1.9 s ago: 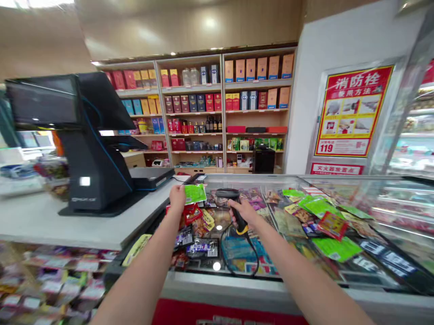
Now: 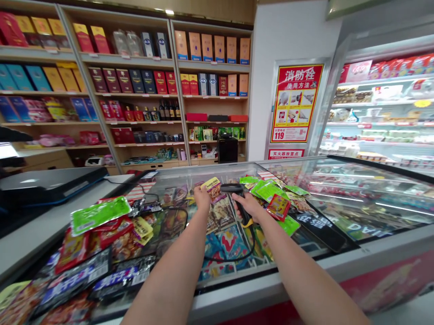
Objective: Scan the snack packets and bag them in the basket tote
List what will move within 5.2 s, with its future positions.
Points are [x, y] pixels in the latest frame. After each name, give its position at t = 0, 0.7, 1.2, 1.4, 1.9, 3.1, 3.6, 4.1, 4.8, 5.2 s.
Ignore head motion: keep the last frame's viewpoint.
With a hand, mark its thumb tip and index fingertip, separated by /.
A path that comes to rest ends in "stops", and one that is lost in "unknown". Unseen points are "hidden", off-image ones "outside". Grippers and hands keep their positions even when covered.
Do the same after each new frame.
black and yellow barcode scanner: [237, 197] [238, 199] [233, 197] [216, 199] [168, 212] [243, 187] [242, 195] [241, 198] [239, 199] [213, 199]
yellow-topped brown snack packet: [212, 188] [213, 190] [209, 190] [184, 184] [99, 212] [113, 236] stops
red-edged snack packet: hidden hidden hidden hidden hidden hidden [218, 187] [213, 189] [214, 190] [176, 189]
left hand: [203, 187]/[204, 187] [201, 187]/[203, 188] [198, 187]/[201, 188] [173, 181]/[175, 182] [88, 205]/[91, 206] unknown
right hand: [229, 194]/[234, 199] [232, 196]/[237, 202] [227, 195]/[230, 201] [209, 195]/[214, 203] [159, 212]/[166, 216] [237, 183]/[239, 191] [236, 192]/[239, 198] [234, 197]/[240, 202] [233, 196]/[237, 202] [206, 196]/[212, 204]

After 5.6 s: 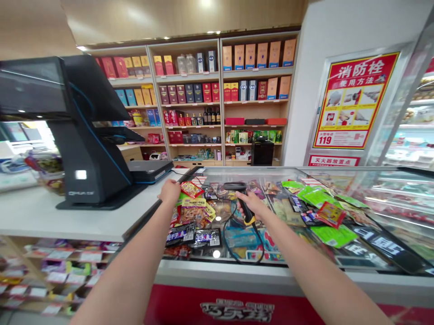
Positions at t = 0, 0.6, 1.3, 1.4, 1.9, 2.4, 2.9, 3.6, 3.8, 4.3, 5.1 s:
black and yellow barcode scanner: [240, 196] [273, 192] [310, 192] [306, 193] [283, 190] [284, 193] [281, 194] [279, 195] [281, 195] [279, 195] [222, 196]
black and purple snack packet: hidden hidden [292, 194] [286, 197] [267, 200] [272, 201] [248, 181] [249, 182] [249, 183] [249, 183] [191, 185]
left hand: [179, 183]/[177, 183] [250, 187]/[250, 187] [295, 203]/[296, 207] [285, 198]/[282, 201] [267, 194]/[263, 195] [275, 194]/[272, 195] [239, 179]/[238, 181] [239, 178]/[239, 180] [241, 177]/[239, 179] [240, 177]/[239, 178] [182, 182]/[177, 182]
right hand: [235, 193]/[238, 198] [266, 187]/[270, 194] [302, 188]/[305, 197] [299, 188]/[301, 197] [277, 185]/[279, 192] [279, 189]/[281, 194] [277, 191]/[277, 197] [274, 193]/[276, 199] [276, 194]/[277, 199] [275, 193]/[277, 199] [216, 192]/[219, 199]

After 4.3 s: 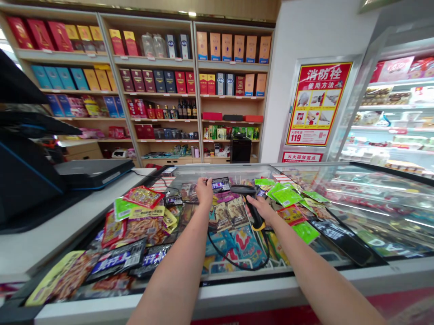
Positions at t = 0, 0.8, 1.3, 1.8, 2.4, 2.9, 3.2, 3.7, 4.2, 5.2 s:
black and yellow barcode scanner: [248, 198] [180, 205] [210, 198] [263, 193] [265, 194] [254, 197] [255, 198] [254, 199] [241, 196] [211, 198]
black and purple snack packet: [220, 185] [148, 192] [139, 193] [139, 193] [139, 193] [139, 193] [139, 193] [139, 193] [139, 193] hidden
black and purple snack packet: hidden [265, 221] [265, 221] [256, 207] [248, 194] [225, 184] [226, 185] [225, 185] [203, 178] [194, 209]
left hand: [209, 179]/[209, 181] [133, 189]/[128, 189] [175, 183]/[173, 179] [255, 206]/[252, 206] [233, 190]/[234, 192] [214, 187]/[214, 186] [214, 187]/[214, 186] [214, 187]/[214, 186] [192, 180]/[192, 180] [141, 181]/[133, 181]
right hand: [244, 197]/[246, 202] [170, 202]/[177, 209] [204, 194]/[207, 202] [258, 188]/[258, 195] [261, 189]/[259, 196] [249, 194]/[251, 201] [250, 195]/[253, 201] [249, 196]/[252, 203] [236, 193]/[239, 200] [205, 195]/[209, 201]

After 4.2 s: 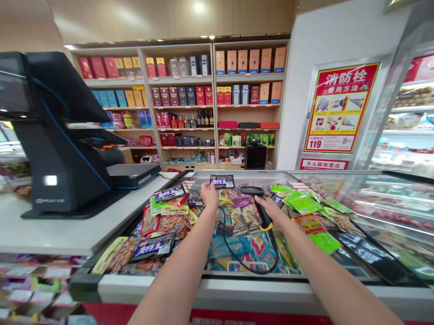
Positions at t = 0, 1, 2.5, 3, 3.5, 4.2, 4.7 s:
black and yellow barcode scanner: [257, 200] [230, 200] [278, 194] [267, 203] [267, 202] [267, 202] [222, 203]
black and purple snack packet: [222, 181] [212, 209] stops
black and purple snack packet: [277, 201] [277, 201] [253, 194] [248, 192] [249, 193] [244, 191] [176, 195]
left hand: [212, 183]/[212, 183] [170, 182]/[164, 182] [244, 192]/[245, 195] [239, 193]/[240, 190] [240, 193]/[241, 191] [233, 190]/[234, 187] [160, 193]/[160, 187]
right hand: [252, 196]/[255, 204] [224, 196]/[227, 203] [274, 191]/[272, 197] [262, 200]/[264, 205] [262, 200]/[263, 205] [260, 200]/[262, 206] [217, 201]/[221, 208]

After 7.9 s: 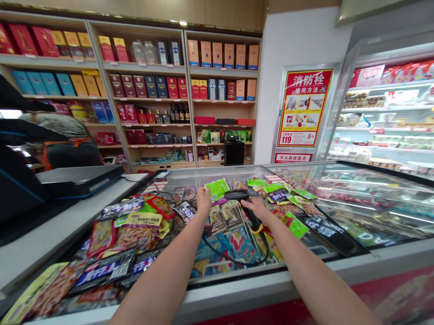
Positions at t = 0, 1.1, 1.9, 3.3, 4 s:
black and yellow barcode scanner: [243, 203] [232, 205] [173, 222] [237, 188] [259, 189]
bright green snack packet: [217, 190] [212, 188] [126, 236] [114, 241] [114, 241]
left hand: [207, 189]/[209, 191] [200, 187]/[201, 189] [97, 232]/[90, 221] [170, 216]/[165, 206] [240, 199]/[235, 198]
right hand: [239, 201]/[241, 206] [228, 203]/[231, 210] [165, 224]/[175, 226] [234, 186]/[234, 191] [254, 185]/[254, 191]

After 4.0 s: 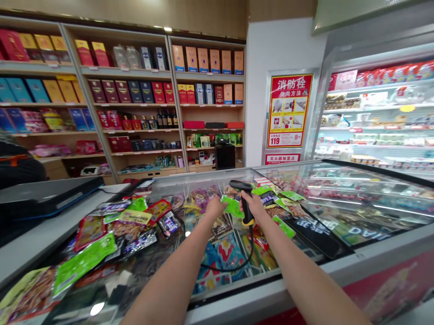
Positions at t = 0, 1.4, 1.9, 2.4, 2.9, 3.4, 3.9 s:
black and yellow barcode scanner: [244, 195] [237, 207] [215, 206] [148, 234] [162, 228] [231, 193] [251, 191]
bright green snack packet: [233, 207] [221, 191] [191, 196] [162, 216] [124, 243] [119, 243] [119, 243]
left hand: [228, 205]/[223, 205] [216, 193]/[216, 193] [185, 194]/[188, 194] unknown
right hand: [239, 191]/[240, 197] [231, 204]/[235, 209] [209, 204]/[214, 211] [137, 236]/[148, 238] [152, 231]/[161, 234] [226, 191]/[227, 199] [246, 187]/[248, 197]

